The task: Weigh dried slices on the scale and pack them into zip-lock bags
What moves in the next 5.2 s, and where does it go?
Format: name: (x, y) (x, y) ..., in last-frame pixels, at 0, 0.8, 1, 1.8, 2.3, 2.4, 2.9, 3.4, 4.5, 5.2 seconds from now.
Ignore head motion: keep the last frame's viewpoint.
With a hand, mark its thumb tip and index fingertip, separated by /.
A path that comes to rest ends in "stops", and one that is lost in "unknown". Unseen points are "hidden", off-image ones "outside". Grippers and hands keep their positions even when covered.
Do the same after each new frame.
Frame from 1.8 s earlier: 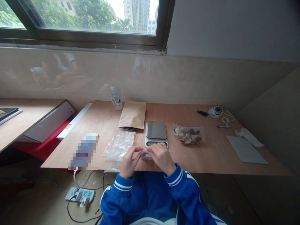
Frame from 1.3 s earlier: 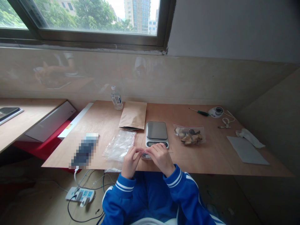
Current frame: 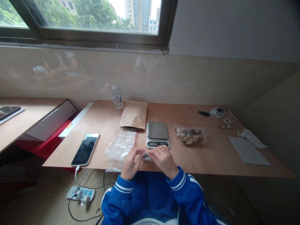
clear zip-lock bag of dried slices: (148, 156) (149, 157) (149, 156) (148, 156) (149, 155) (149, 155) (150, 156) (152, 158) (156, 154) (158, 155)
left hand: (143, 154)/(144, 152) (144, 156)/(147, 153) (144, 155)/(146, 153) (143, 156)/(147, 152) (142, 155)/(146, 152) (142, 155)/(145, 152) (144, 153)/(147, 152) (149, 153)/(151, 152) (151, 150)/(152, 145) (156, 150)/(156, 149)
right hand: (150, 153)/(149, 154) (153, 154)/(151, 154) (154, 154)/(152, 154) (150, 153)/(148, 153) (150, 151)/(150, 152) (151, 151)/(150, 152) (153, 150)/(153, 152) (155, 152)/(156, 154) (167, 149)/(166, 149) (170, 152)/(167, 151)

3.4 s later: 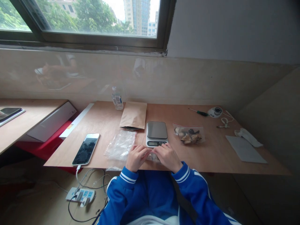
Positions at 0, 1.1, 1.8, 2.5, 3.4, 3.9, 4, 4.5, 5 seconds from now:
clear zip-lock bag of dried slices: (152, 156) (156, 153) stops
left hand: (149, 152)/(151, 151) (151, 148)/(152, 144) (156, 149)/(156, 148) (162, 150)/(161, 150) (161, 150)/(160, 150) (158, 150)/(158, 150) stops
right hand: (155, 151)/(156, 153) (167, 148)/(166, 148) (169, 151)/(166, 150) (168, 151)/(166, 151) (166, 151)/(165, 152) (166, 151)/(166, 152) (165, 151)/(165, 151) (165, 148)/(164, 150) (162, 149)/(162, 150)

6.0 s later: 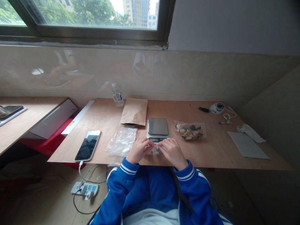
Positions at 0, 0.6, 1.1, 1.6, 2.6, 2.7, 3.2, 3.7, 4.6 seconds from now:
clear zip-lock bag of dried slices: (155, 151) (152, 151) (151, 150) (153, 150) (194, 134) (194, 138) (193, 131) (191, 127) (191, 127)
stack of empty zip-lock bags: (122, 141) (122, 141) (122, 141) (122, 141) (120, 141) (122, 145) (129, 144) stops
left hand: (153, 146)/(154, 146) (151, 146)/(151, 146) (146, 143)/(146, 145) (143, 144)/(143, 146) (140, 132)/(141, 134) (135, 129)/(135, 129) (125, 123)/(127, 115) (128, 114)/(129, 112) (129, 114)/(129, 112)
right hand: (160, 145)/(158, 147) (155, 144)/(154, 147) (155, 144)/(158, 148) (162, 143)/(163, 147) (206, 126)/(205, 132) (205, 127)/(207, 129) (188, 128)/(195, 125) (131, 123)/(129, 122) (135, 117)/(131, 114)

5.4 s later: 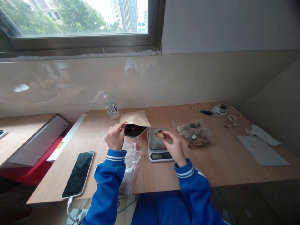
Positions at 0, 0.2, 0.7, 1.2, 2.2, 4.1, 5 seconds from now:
brown kraft paper pouch: (135, 122) (136, 122) (135, 123) (135, 123) (136, 126) (135, 130) (135, 131)
left hand: (125, 125)/(125, 122) (125, 124)/(126, 121) (126, 126)/(126, 123) (126, 124)/(126, 121) (127, 132)/(127, 128) (125, 140)/(125, 134) (124, 138)/(125, 133)
right hand: (164, 138)/(162, 133) (164, 135)/(158, 129) (158, 142)/(156, 133) (159, 138)/(154, 134) (129, 134)/(126, 133) (129, 139)/(129, 136) (171, 137)/(171, 136)

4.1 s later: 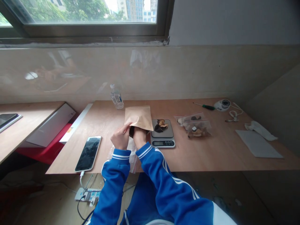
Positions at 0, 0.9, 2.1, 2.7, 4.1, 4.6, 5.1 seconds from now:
right hand: (133, 127)/(132, 124) (172, 126)/(172, 126) (135, 131)/(133, 128) (160, 135)/(158, 130) unknown

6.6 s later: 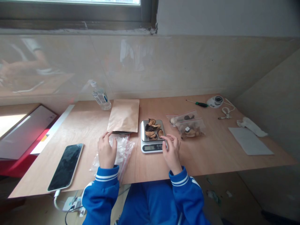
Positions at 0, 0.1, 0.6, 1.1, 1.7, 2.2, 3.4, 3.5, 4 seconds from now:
stack of empty zip-lock bags: (119, 156) (119, 156) (112, 156) stops
curved brown dried slice: (160, 133) (161, 134) (166, 136) (171, 139) (179, 147) stops
dark dried slice: (150, 128) (150, 128) (150, 128) (150, 128) (150, 128) (150, 128) (144, 123) (143, 125) (187, 142)
left hand: (115, 138)/(114, 131) (120, 146)/(120, 140) (127, 165)/(125, 155) (122, 167)/(123, 159) (115, 165)/(114, 156) (126, 172)/(125, 162) (119, 165)/(120, 157) stops
right hand: (164, 142)/(160, 137) (157, 141)/(155, 134) (155, 133)/(153, 127) (170, 139)/(166, 136) (168, 153)/(164, 148) (128, 166)/(129, 159) (142, 129)/(140, 129) (142, 129)/(139, 130) (189, 148)/(186, 147)

